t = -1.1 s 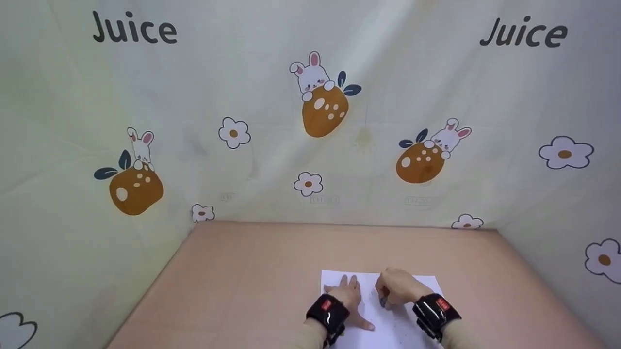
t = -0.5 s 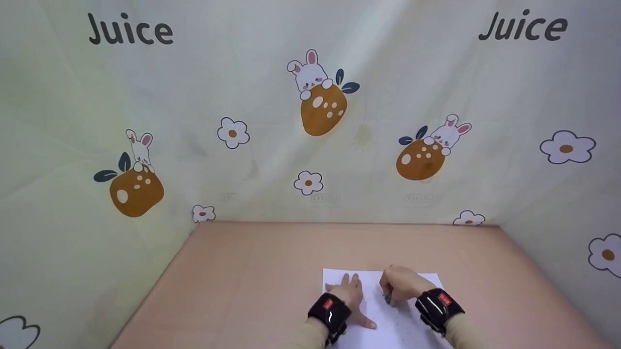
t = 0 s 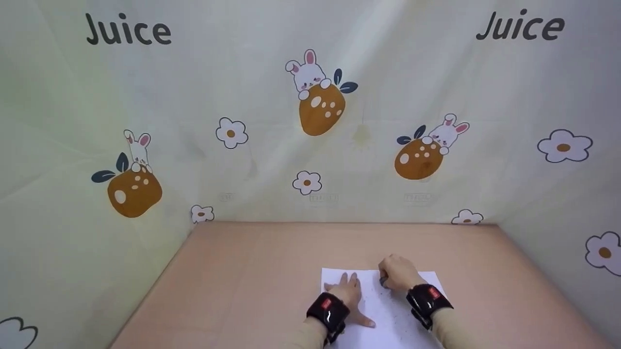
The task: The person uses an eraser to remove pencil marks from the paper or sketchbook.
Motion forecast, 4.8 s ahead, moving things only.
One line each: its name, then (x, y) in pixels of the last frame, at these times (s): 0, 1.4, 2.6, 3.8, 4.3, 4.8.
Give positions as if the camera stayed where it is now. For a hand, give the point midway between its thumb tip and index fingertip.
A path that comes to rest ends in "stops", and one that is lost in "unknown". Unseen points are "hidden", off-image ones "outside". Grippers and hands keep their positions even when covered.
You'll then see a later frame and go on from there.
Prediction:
small dark eraser: (383, 281) (396, 292) (391, 283) (379, 276) (382, 280) hidden

